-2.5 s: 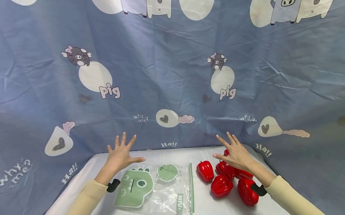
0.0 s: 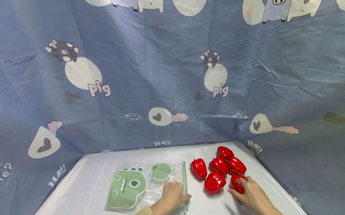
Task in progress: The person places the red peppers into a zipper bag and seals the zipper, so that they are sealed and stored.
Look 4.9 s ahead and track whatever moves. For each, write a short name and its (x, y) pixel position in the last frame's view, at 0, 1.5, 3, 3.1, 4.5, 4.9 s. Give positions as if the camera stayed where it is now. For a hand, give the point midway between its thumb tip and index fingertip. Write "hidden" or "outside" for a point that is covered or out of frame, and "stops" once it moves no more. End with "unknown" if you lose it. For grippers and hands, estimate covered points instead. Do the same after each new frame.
clear zipper bag with green dinosaur print: (147, 186) (135, 179) stops
red bell pepper: (239, 186) (240, 187) (242, 186) (242, 186) (235, 180) (227, 180)
left hand: (181, 196) (157, 184) (154, 179) stops
right hand: (229, 188) (240, 193) (242, 192) (243, 193) (236, 183) (226, 183)

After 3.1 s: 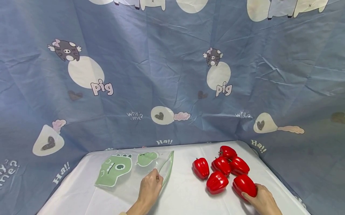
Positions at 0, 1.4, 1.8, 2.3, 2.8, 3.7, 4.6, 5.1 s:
red bell pepper: (244, 187) (237, 181) (229, 180) (214, 179) (194, 181) (180, 180) (174, 185) (171, 186)
left hand: (156, 178) (157, 178) (157, 178) (158, 179) (160, 181) (162, 182) (164, 183) (164, 184)
right hand: (246, 193) (238, 184) (229, 183) (214, 182) (194, 182) (180, 180) (174, 184) (171, 186)

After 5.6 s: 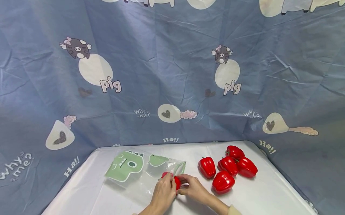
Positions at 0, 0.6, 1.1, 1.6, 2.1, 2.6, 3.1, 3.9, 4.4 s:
red bell pepper: (171, 182) (161, 182) (159, 182) (156, 183) stops
right hand: (172, 184) (168, 185) (167, 186) (165, 186) (167, 185) (174, 182) (184, 177) (204, 170) (217, 164)

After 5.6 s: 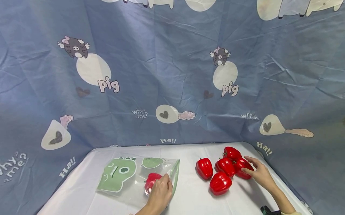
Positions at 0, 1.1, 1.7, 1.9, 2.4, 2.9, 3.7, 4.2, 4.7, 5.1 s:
red bell pepper: (244, 168) (244, 169) (245, 169) (245, 169) (245, 168) (243, 166) (223, 167) (205, 174) (192, 179) (184, 181)
right hand: (239, 163) (242, 168) (244, 168) (243, 168) (244, 166) (242, 164) (222, 165) (203, 172) (190, 177) (182, 178)

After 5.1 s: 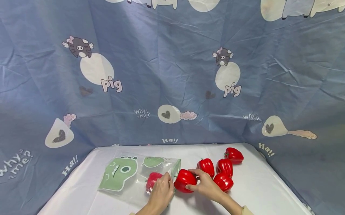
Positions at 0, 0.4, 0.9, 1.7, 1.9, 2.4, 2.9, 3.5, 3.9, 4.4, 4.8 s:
red bell pepper: (155, 183) (155, 183) (153, 183) (150, 183) (150, 183) (146, 184) (142, 182) (138, 183) stops
red bell pepper: (185, 181) (182, 183) (180, 185) (176, 186) (176, 187) (172, 185) (163, 183) (156, 184) (153, 184) stops
right hand: (184, 178) (179, 180) (179, 182) (177, 184) (176, 184) (172, 185) (168, 185) (165, 186) (163, 186) (165, 187) (168, 182)

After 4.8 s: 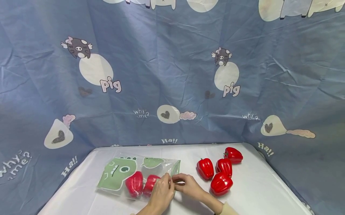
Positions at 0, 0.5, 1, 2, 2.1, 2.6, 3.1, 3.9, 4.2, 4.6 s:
right hand: (168, 182) (177, 179) (184, 178) (200, 166) (201, 165) (205, 164) stops

